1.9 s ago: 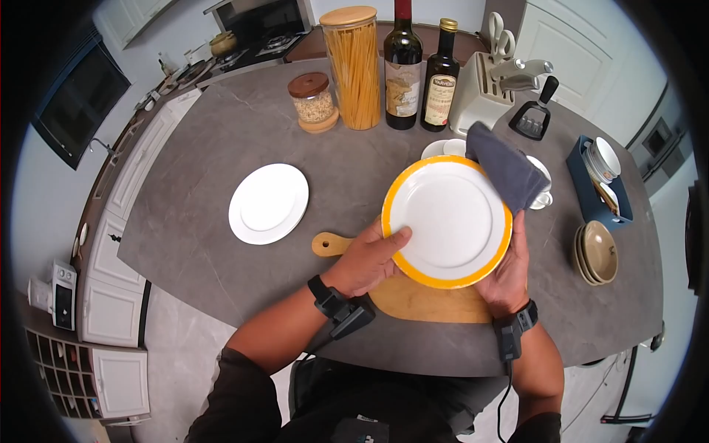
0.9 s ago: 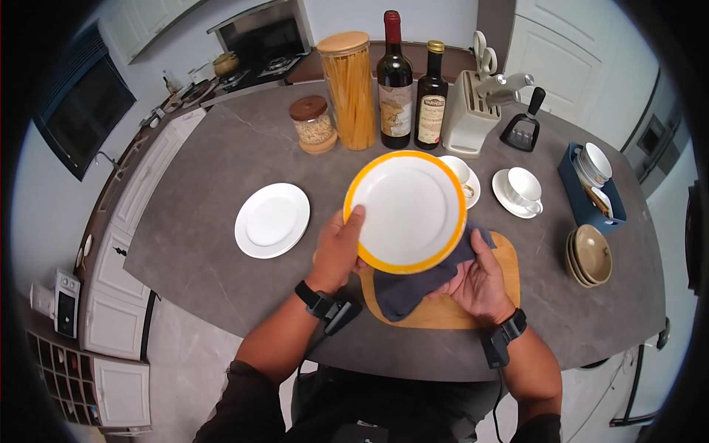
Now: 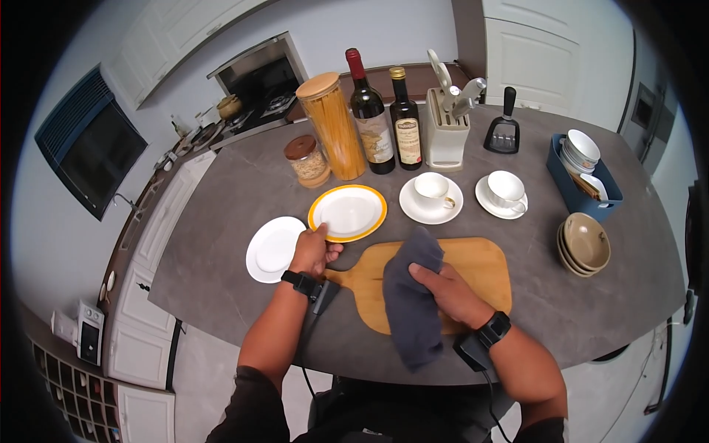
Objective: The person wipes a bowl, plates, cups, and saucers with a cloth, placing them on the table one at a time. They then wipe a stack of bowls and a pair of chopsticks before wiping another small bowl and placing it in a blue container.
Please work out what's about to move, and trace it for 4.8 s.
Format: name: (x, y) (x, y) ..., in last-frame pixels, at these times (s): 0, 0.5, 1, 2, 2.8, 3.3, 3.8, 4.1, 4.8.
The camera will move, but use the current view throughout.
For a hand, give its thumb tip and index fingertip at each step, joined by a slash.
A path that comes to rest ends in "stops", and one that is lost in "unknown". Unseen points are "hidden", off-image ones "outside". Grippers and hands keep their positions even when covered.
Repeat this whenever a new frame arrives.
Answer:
yellow-rimmed plate: (347, 214) (363, 214) stops
white plate: (277, 249) (277, 249) (277, 249) (278, 248) (289, 221) (317, 215) (325, 211) (335, 206) (352, 205)
left hand: (326, 223)/(332, 231) (327, 226)/(334, 233) (279, 235)/(282, 236) (256, 250)/(251, 258) (261, 224)/(264, 229) (289, 214)/(291, 219) (299, 208)/(299, 214) (308, 205)/(305, 212) (326, 203)/(316, 207)
right hand: (414, 266)/(402, 269) (414, 269)/(402, 270) (412, 270)/(401, 269) (408, 275)/(399, 272) stops

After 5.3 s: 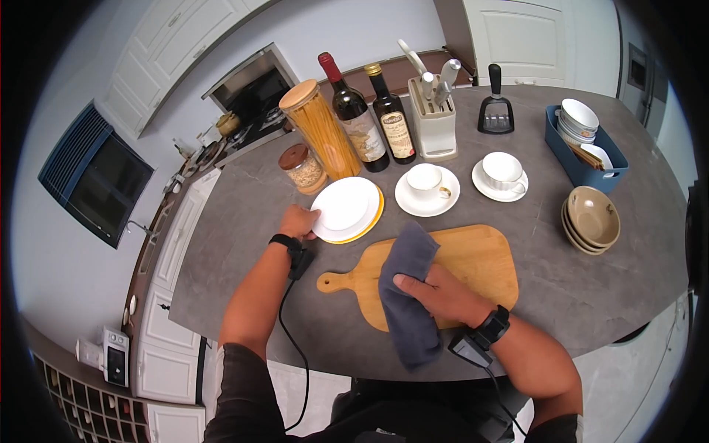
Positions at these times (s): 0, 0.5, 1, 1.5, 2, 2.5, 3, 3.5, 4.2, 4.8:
yellow-rimmed plate: (353, 214) (352, 213) (332, 217) (315, 220) stops
white plate: (345, 208) (345, 209) (326, 213) (309, 216) (311, 217) (306, 217) stops
dark gray cloth: (407, 295) (406, 296) (407, 296) (407, 296) (407, 297) (408, 296) (418, 296) (421, 289) (406, 258) (413, 259)
white cup with gold handle: (424, 182) (424, 182) (424, 182) (424, 182) (424, 182) (424, 182) (427, 182) (374, 190) (382, 264) (390, 273)
left hand: (321, 211)/(314, 216) (324, 212)/(318, 218) (304, 215)/(300, 220) (289, 221)/(283, 223) (291, 220)/(287, 224) (356, 189)/(338, 182) (442, 197)/(414, 162) (386, 195)/(376, 170) (370, 240)/(397, 245) (397, 288)/(399, 253)

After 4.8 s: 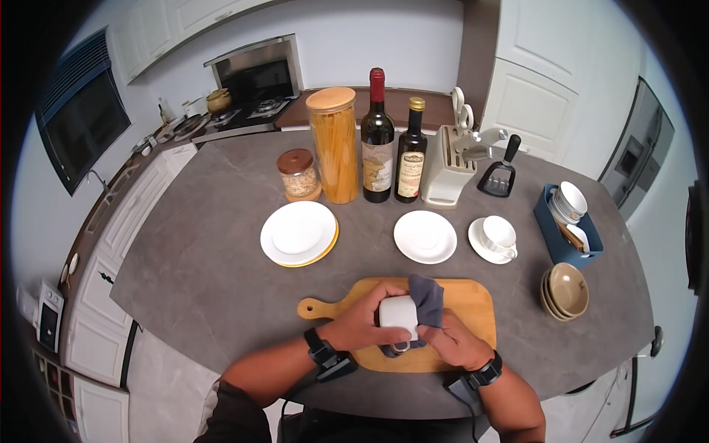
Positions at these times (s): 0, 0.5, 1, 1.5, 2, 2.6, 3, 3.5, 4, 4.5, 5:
dark gray cloth: (425, 309) (419, 332) (420, 328) (414, 331) (421, 318) (419, 324) (419, 324) (418, 336) (416, 326) (425, 311) (417, 318)
white cup with gold handle: (398, 318) (401, 309) (403, 308) (396, 311) (400, 303) (396, 306) (395, 311) (400, 319) (395, 310) (391, 306) (387, 308)
left hand: (409, 335)/(407, 299) (409, 340)/(406, 287) (405, 312)/(406, 287) (405, 316)/(405, 284) (406, 312)/(405, 282) (399, 306)/(403, 285) (400, 306)/(404, 288) (404, 314)/(405, 291) (404, 319)/(403, 286) (394, 313)/(401, 289) (396, 318)/(398, 286)
right hand: (422, 335)/(410, 329) (414, 318)/(402, 313) (414, 320)/(402, 315) (416, 315)/(405, 307) (411, 321)/(401, 318) (408, 322)/(398, 317) (408, 323)/(400, 316) (413, 318)/(401, 316) (409, 317)/(402, 314) (400, 327)/(404, 306) (397, 330)/(393, 322)

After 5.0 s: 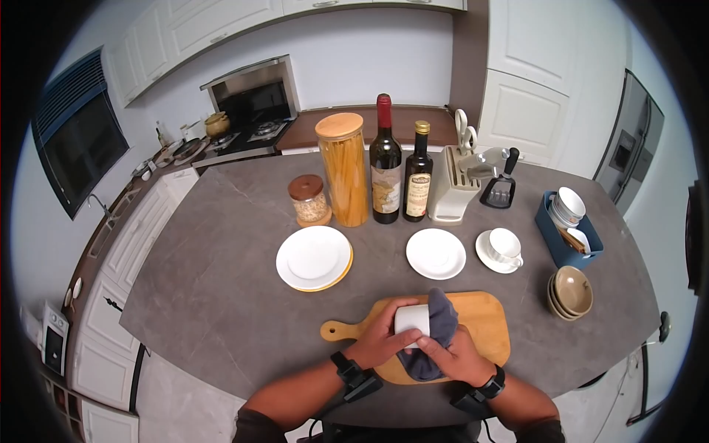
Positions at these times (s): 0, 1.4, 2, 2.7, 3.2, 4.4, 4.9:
dark gray cloth: (438, 331) (448, 323) (443, 324) (444, 324) (442, 324) (451, 326) (453, 311)
white cup with gold handle: (412, 324) (423, 318) (412, 325) (411, 320) (420, 315) (422, 315) (410, 307)
left hand: (418, 332)/(417, 303) (424, 343)/(421, 294) (407, 318)/(417, 302) (410, 320)/(413, 297) (426, 343)/(418, 293) (425, 339)/(415, 296) (415, 326)/(409, 292)
right hand: (421, 343)/(415, 336) (430, 339)/(425, 325) (425, 345)/(421, 333) (425, 344)/(423, 329) (434, 342)/(422, 324) (441, 324)/(432, 318) (464, 300)/(451, 294)

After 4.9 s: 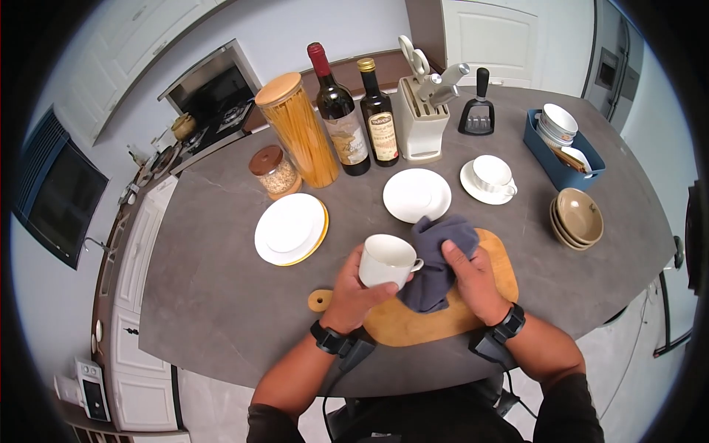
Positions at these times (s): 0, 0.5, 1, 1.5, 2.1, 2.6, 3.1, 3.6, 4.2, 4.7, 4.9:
dark gray cloth: (438, 258) (436, 258) (437, 269) (440, 269) (412, 263) (400, 272) (430, 267) (425, 251) (428, 249) (427, 254) (427, 245)
white cup with gold handle: (388, 262) (398, 279) (412, 285) (419, 254) (393, 243) (391, 235) (415, 254) (412, 270) (403, 277) (382, 267) (386, 268)
left hand: (395, 283)/(385, 245) (412, 308)/(400, 253) (421, 315)/(415, 255) (424, 316)/(402, 285) (459, 336)/(462, 319) (455, 327)/(465, 316) (373, 262)/(371, 281) (385, 259)/(384, 260) (415, 303)/(400, 249) (403, 290)/(382, 246) (404, 293)/(383, 247)
right hand: (448, 243)/(432, 239) (440, 257)/(424, 252) (423, 278)/(417, 273) (434, 247)/(438, 252) (413, 238)/(421, 246) (404, 234)/(397, 231) (431, 246)/(437, 252) (422, 260)/(428, 260) (408, 260)/(408, 254) (436, 233)/(421, 236) (426, 249)/(423, 246)

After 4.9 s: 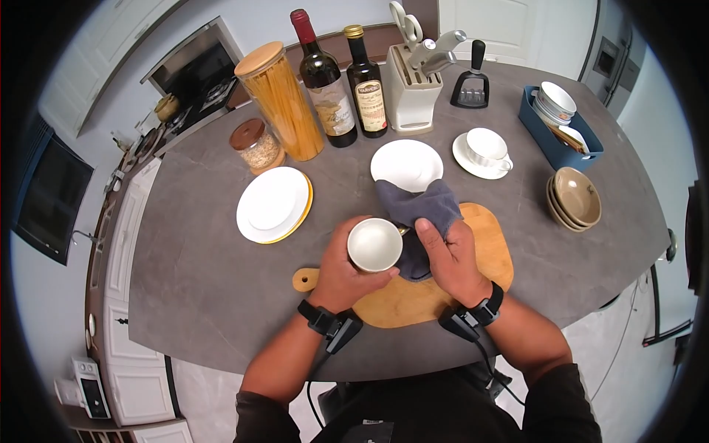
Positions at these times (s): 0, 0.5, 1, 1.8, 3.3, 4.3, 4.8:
dark gray cloth: (420, 219) (389, 236) (392, 235) (398, 229) (400, 275) (403, 258) (423, 240)
white cup with gold handle: (374, 245) (370, 257) (377, 258) (379, 255) (367, 244) (325, 214) (325, 218)
left hand: (395, 271)/(371, 221) (393, 281)/(373, 222) (401, 279)/(383, 228) (405, 276)/(384, 223) (396, 273)/(355, 215) (344, 224)/(304, 200) (345, 232)/(303, 206)
right hand: (419, 224)/(414, 221) (388, 292)/(380, 267) (373, 293)/(385, 273) (377, 280)/(387, 260) (407, 219)/(385, 232) (419, 213)/(405, 221) (446, 190)/(436, 191)

